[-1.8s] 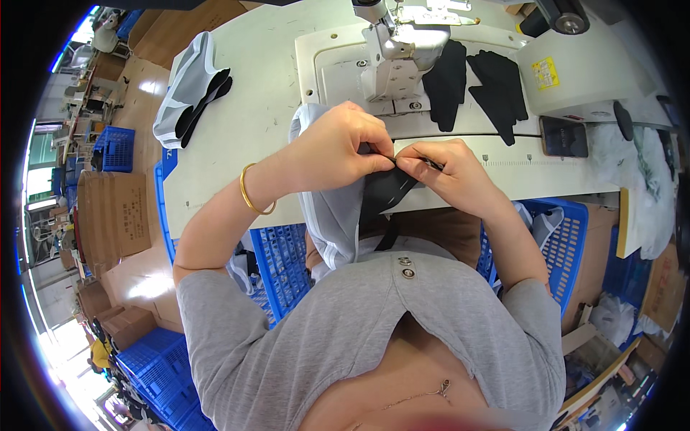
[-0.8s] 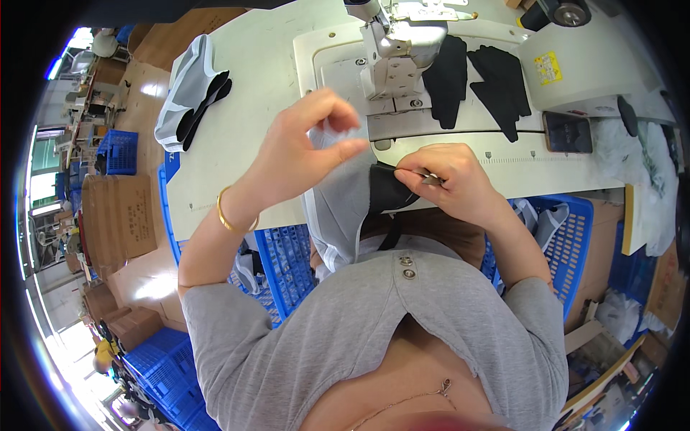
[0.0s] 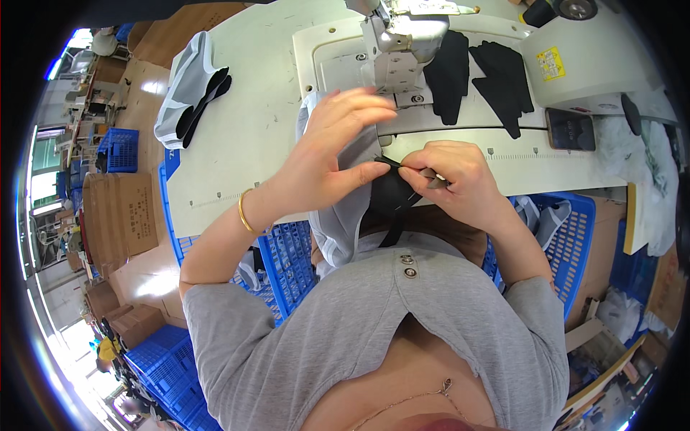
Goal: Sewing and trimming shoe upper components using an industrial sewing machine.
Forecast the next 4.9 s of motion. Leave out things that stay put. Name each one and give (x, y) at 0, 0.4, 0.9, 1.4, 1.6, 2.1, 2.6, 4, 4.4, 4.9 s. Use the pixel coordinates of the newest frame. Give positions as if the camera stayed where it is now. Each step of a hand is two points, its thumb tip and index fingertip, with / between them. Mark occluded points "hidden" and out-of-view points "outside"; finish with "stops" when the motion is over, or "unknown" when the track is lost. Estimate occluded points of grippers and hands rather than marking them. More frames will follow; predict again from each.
gray shoe upper with black lining: (356, 201) (356, 196) (354, 205) (349, 208) (349, 206) (349, 190) (330, 102) (330, 59) (346, 55) (301, 41)
metal thread snips: (434, 179) (443, 179) (440, 182) (442, 181) (436, 185) (440, 180) (450, 110) (444, 77) stops
left hand: (382, 153)/(383, 140) (379, 172)/(371, 167) (385, 178)/(381, 173) (386, 179)/(387, 174) (382, 180)/(381, 174) (363, 163)/(356, 158) (359, 55)/(363, 42) (347, 32)/(331, 31) (337, 39)/(317, 37) (362, 86)/(378, 53)
right hand: (409, 185)/(411, 167) (412, 183)/(411, 169) (412, 188)/(413, 175) (411, 189)/(410, 174) (416, 196)/(411, 176) (416, 188)/(417, 171) (399, 103)/(394, 104) (398, 63)/(389, 64) (391, 69)/(384, 68) (399, 69)/(389, 63)

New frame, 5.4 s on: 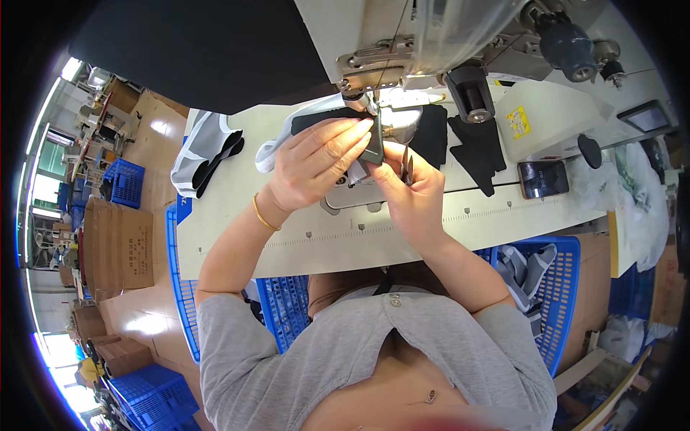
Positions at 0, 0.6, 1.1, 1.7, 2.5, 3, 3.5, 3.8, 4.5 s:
gray shoe upper with black lining: (304, 123) (306, 113) (307, 120) (303, 119) (308, 106) stops
metal thread snips: (406, 167) (406, 159) (407, 158) (403, 155) (399, 150) (399, 153) stops
left hand: (348, 163)/(362, 136) (343, 156)/(359, 130) (358, 161)/(375, 132) (359, 162)/(373, 137) (365, 153)/(378, 126) (365, 150)/(371, 128) (363, 145)/(369, 122) (355, 151)/(369, 126) (352, 148)/(365, 122)
right hand: (372, 163)/(368, 148) (370, 155)/(361, 143) (380, 151)/(370, 141) (378, 152)/(364, 148) (374, 140)/(362, 144) (371, 144)/(362, 148) (370, 147)/(361, 146) stops

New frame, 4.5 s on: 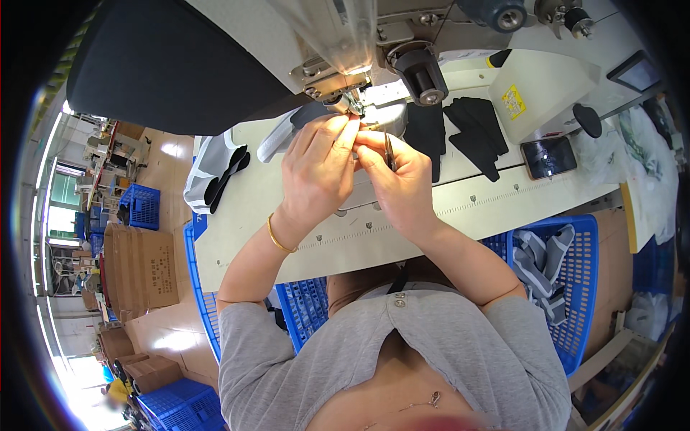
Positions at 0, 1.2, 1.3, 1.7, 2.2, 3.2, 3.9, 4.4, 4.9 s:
gray shoe upper with black lining: (299, 116) (288, 257) (303, 272) (333, 266) (339, 269) (359, 252) (337, 225) (339, 226) (369, 250)
metal thread snips: (389, 152) (387, 220) (358, 224) (371, 218) (385, 211) (391, 216) (382, 220) (379, 223) (373, 199)
left hand: (346, 150)/(353, 122) (265, 187)/(265, 188) (302, 204)/(303, 209) (346, 198)/(352, 208) (354, 199)/(361, 209) (350, 223)/(355, 214) (344, 242)/(348, 236) (347, 245)/(351, 239) (366, 217)/(347, 184)
right hand: (361, 150)/(353, 142) (353, 220)/(350, 190) (332, 238)/(338, 205) (380, 213)/(380, 205) (374, 222)/(377, 205) (375, 223)/(375, 219) (376, 226)/(382, 224) (378, 222)/(381, 226) (361, 204)/(370, 194)

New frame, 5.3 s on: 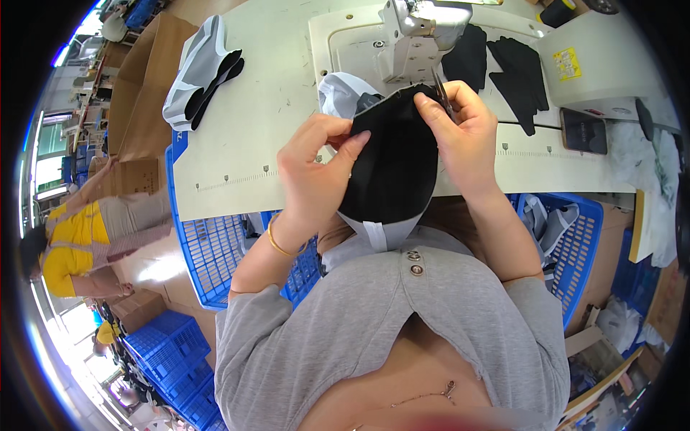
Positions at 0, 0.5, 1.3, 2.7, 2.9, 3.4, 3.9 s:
gray shoe upper with black lining: (385, 167) (389, 178) (385, 168) (382, 158) (385, 162) (384, 158) (201, 234)
metal thread snips: (443, 97) (429, 104) (411, 114) (404, 145) (398, 145) (411, 134) (411, 148)
left hand: (361, 134)/(353, 131) (389, 147)/(386, 111) (378, 121)/(385, 116) (363, 112)/(373, 112) (366, 115)/(375, 114) (361, 117)/(371, 116) (181, 238)/(182, 229)
right hand: (418, 101)/(428, 104) (403, 109)/(402, 107) (408, 127)/(428, 110) (400, 159)/(413, 142) (394, 161)/(409, 142) (409, 146)/(417, 140) (411, 140)/(396, 140)

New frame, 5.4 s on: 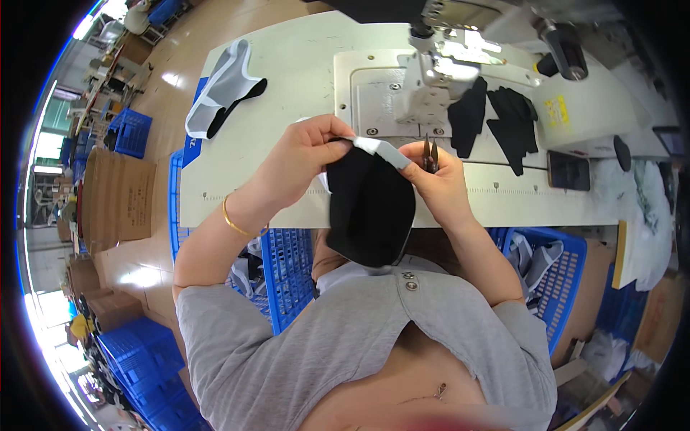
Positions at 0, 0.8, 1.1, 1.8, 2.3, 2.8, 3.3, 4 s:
gray shoe upper with black lining: (370, 199) (411, 206) (413, 202) (429, 212) (431, 213) (430, 213) (425, 213) (399, 171)
metal thread snips: (430, 156) (511, 133) (509, 127) (453, 169) (456, 168) (458, 182) (459, 181) (464, 140)
black fabric piece: (510, 138) (510, 138) (511, 144) (424, 187) (423, 187) (420, 185) (409, 180) (401, 117)
left hand: (348, 147)/(357, 139) (406, 150)/(399, 159) (405, 134)/(402, 147) (388, 135)/(413, 153) (398, 154)/(411, 154) (397, 152)/(398, 146) (395, 150)/(393, 143) (413, 84)/(410, 82)
right hand: (399, 162)/(397, 157) (500, 134)/(503, 123) (509, 129)/(512, 120) (433, 171)/(433, 182) (434, 168)/(435, 181) (441, 175)/(445, 170) (432, 178)/(435, 181) (439, 134)/(430, 138)

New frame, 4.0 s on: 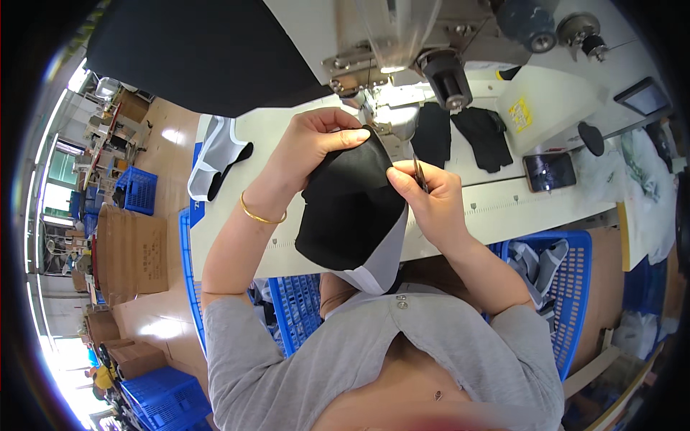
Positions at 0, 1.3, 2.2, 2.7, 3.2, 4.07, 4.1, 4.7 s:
gray shoe upper with black lining: (351, 219) (363, 204) (369, 194) (372, 182) (374, 182) (316, 177) (313, 184) (342, 219)
metal thread snips: (419, 173) (416, 153) (423, 155) (422, 137) (421, 136) (398, 194) (403, 199) (409, 211)
black fabric piece: (350, 170) (354, 123) (330, 109) (328, 104) (321, 105) (324, 145) (321, 157) (388, 236)
left hand: (363, 133)/(362, 131) (366, 176)/(377, 153) (362, 156)/(373, 130) (360, 147)/(370, 121) (361, 143)/(367, 119) (317, 165)/(310, 133) (317, 179)/(314, 146) (343, 220)/(344, 212)
right hand: (393, 174)/(389, 178) (386, 154)/(379, 154) (400, 165)/(385, 150) (399, 146)/(388, 137) (398, 140)/(392, 136) (377, 200)/(378, 179) (376, 201)/(378, 176) (387, 224)/(383, 192)

